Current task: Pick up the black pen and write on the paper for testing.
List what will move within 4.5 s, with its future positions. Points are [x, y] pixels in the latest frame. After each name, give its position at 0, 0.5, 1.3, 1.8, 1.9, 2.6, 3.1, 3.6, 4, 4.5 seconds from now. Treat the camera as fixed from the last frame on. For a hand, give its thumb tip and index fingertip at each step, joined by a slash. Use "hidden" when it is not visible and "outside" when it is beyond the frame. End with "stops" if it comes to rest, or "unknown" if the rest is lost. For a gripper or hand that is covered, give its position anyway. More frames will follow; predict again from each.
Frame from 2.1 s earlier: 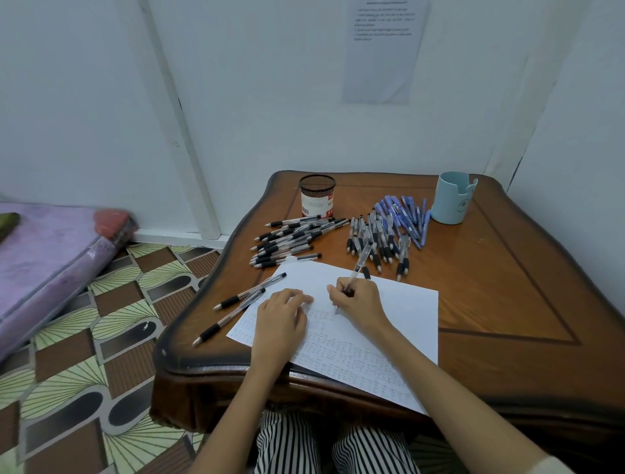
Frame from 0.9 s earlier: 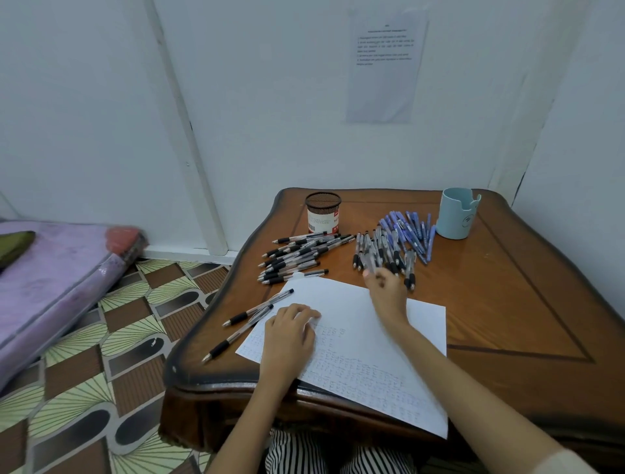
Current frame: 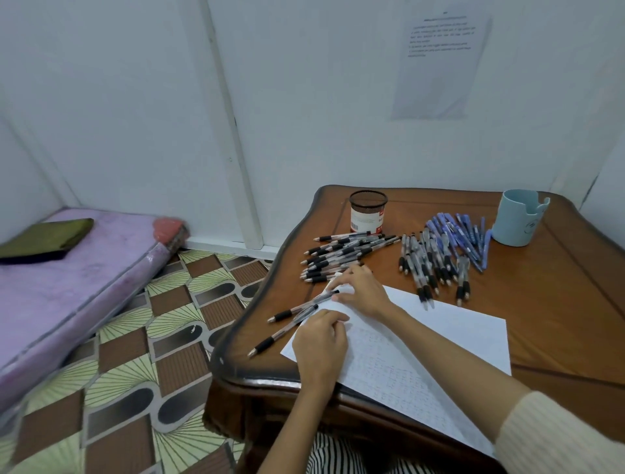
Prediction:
clear pen with black grip: [303, 306] [452, 311] [447, 339] [427, 322] [427, 323] [422, 308] [429, 309] [432, 308] [437, 301] [422, 316]
left hand: [335, 318]/[347, 314] [345, 324]/[352, 322] [363, 363]/[366, 342] stops
right hand: [331, 295]/[326, 288] [467, 269]/[453, 266] [465, 303]/[434, 316] [396, 306]/[398, 314] [392, 304]/[386, 312] [390, 312]/[410, 331] [390, 310]/[410, 330] [391, 307]/[412, 329] [400, 291]/[412, 325] [409, 299]/[406, 288]

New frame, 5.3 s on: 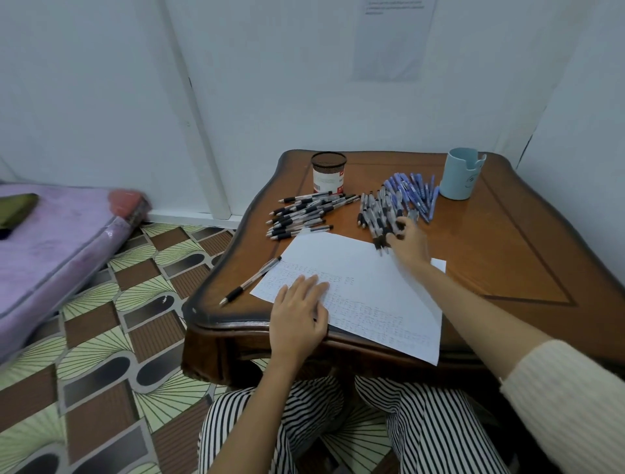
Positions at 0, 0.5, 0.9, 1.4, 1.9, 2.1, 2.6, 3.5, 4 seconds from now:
clear pen with black grip: [250, 281] [250, 281] [259, 275] [400, 240] [408, 260] [402, 262] [380, 243] [378, 250] [380, 250]
right hand: [388, 233]/[397, 219] [304, 247]/[292, 235] [279, 262]/[274, 256] [414, 204]/[402, 214] [421, 219]/[419, 245] [422, 222]/[413, 244] [394, 225]/[361, 237] [350, 261]/[367, 272] [355, 261]/[371, 272]

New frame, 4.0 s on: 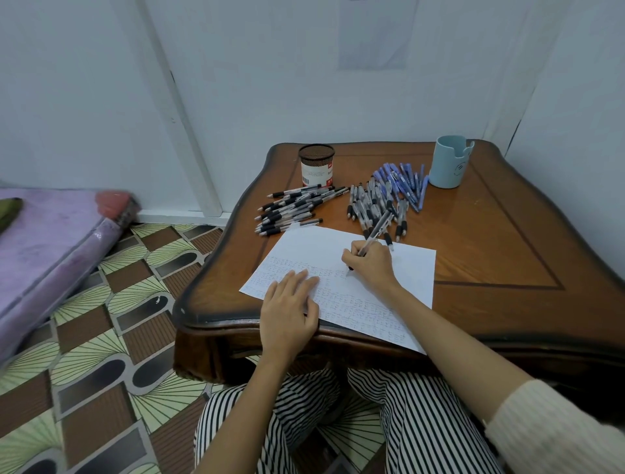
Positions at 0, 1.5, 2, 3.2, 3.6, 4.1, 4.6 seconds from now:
clear pen with black grip: [368, 242] [372, 247] [367, 220] hidden hidden hidden hidden
clear pen with black grip: hidden hidden hidden [354, 209] [367, 246] [364, 234] [374, 233]
left hand: [310, 298]/[315, 282] [311, 299]/[317, 284] [311, 282]/[317, 275] [267, 208]/[259, 207] [290, 204]/[279, 194] [293, 199]/[286, 192] [295, 202]/[287, 192]
right hand: [345, 253]/[360, 264] [372, 231]/[363, 227] [367, 220]/[368, 216] [364, 189]/[359, 177] [366, 217]/[359, 208] [362, 214]/[368, 222] [344, 235]/[358, 253]

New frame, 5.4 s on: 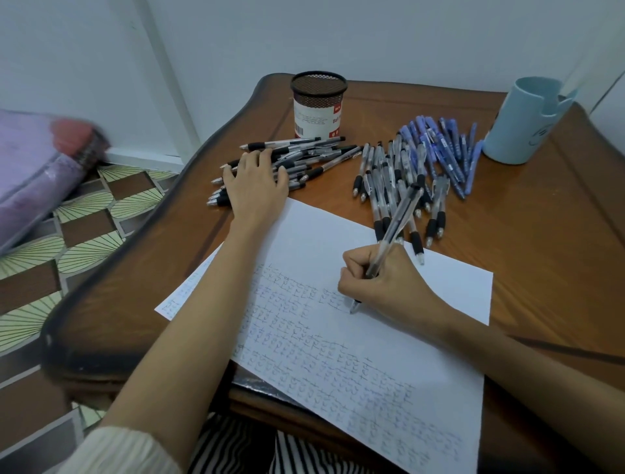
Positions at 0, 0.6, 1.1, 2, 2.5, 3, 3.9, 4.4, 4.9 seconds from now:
clear pen with black grip: [386, 246] [394, 239] [399, 238] [385, 261] [389, 228] [412, 214] [410, 227] hidden hidden
clear pen with black grip: [330, 164] [330, 164] [330, 164] [330, 164] [330, 164] [330, 164] [315, 157] [336, 214] [345, 163]
left hand: [278, 162]/[266, 146] [278, 162]/[266, 146] [276, 162]/[266, 146] [277, 162]/[266, 145] [277, 162]/[265, 145] [277, 161]/[265, 144] [261, 157]/[263, 145] [267, 158]/[265, 147] [268, 161]/[267, 148]
right hand: [338, 278]/[370, 287] [341, 265]/[371, 282] [341, 266]/[371, 281] [357, 299]/[339, 218] [369, 228]/[353, 203] [396, 179]/[400, 165] [319, 149]/[315, 143] [330, 193]/[333, 209] [363, 175]/[338, 188]

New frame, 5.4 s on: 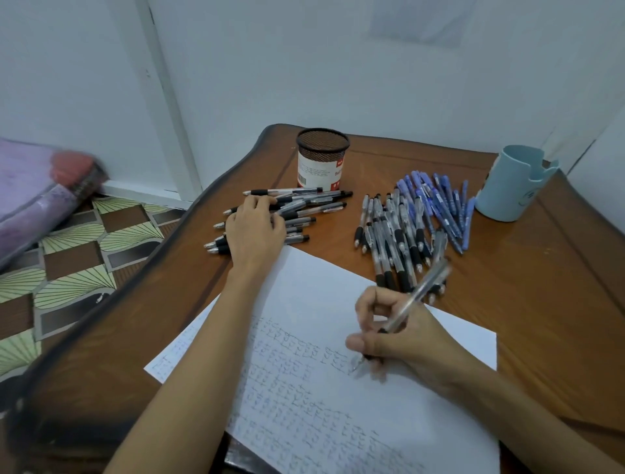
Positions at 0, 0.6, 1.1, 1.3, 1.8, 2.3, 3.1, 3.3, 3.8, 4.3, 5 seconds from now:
clear pen with black grip: [406, 311] [409, 310] [410, 310] [412, 309] [423, 304] [395, 304] [403, 302] [401, 304] [413, 314] [423, 262] [413, 280]
right hand: [343, 357]/[351, 325] [352, 333]/[390, 341] [356, 324]/[388, 342] [358, 324]/[389, 340] [348, 299]/[393, 330] [379, 272]/[351, 281] [386, 276]/[352, 268] [388, 273]/[352, 266] [396, 276]/[369, 279] [417, 223]/[405, 211] [332, 211]/[332, 194]

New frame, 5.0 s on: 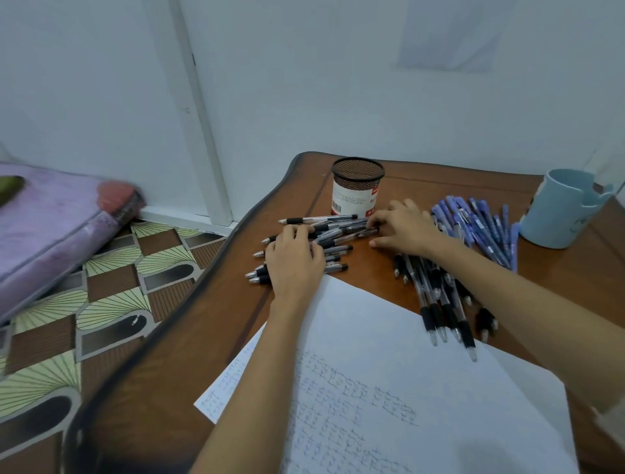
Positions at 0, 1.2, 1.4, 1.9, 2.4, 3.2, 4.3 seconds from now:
clear pen with black grip: [347, 237] [502, 358] [507, 358] [490, 379] [510, 372] [478, 358] [414, 311]
white sheet of paper with handwriting: [389, 406] [389, 406] [389, 406] [389, 406] [389, 406] [389, 406] [359, 392]
left hand: [310, 237]/[308, 224] [312, 237]/[310, 225] [313, 237]/[309, 225] [313, 238]/[309, 227] [313, 238]/[310, 228] [315, 237]/[311, 225] [370, 285]/[362, 249]
right hand: [368, 239]/[367, 221] [522, 276]/[498, 285] [505, 280]/[479, 280] [500, 281]/[496, 326] [541, 301]/[526, 308] [412, 330]/[422, 345] [364, 325]/[404, 353]

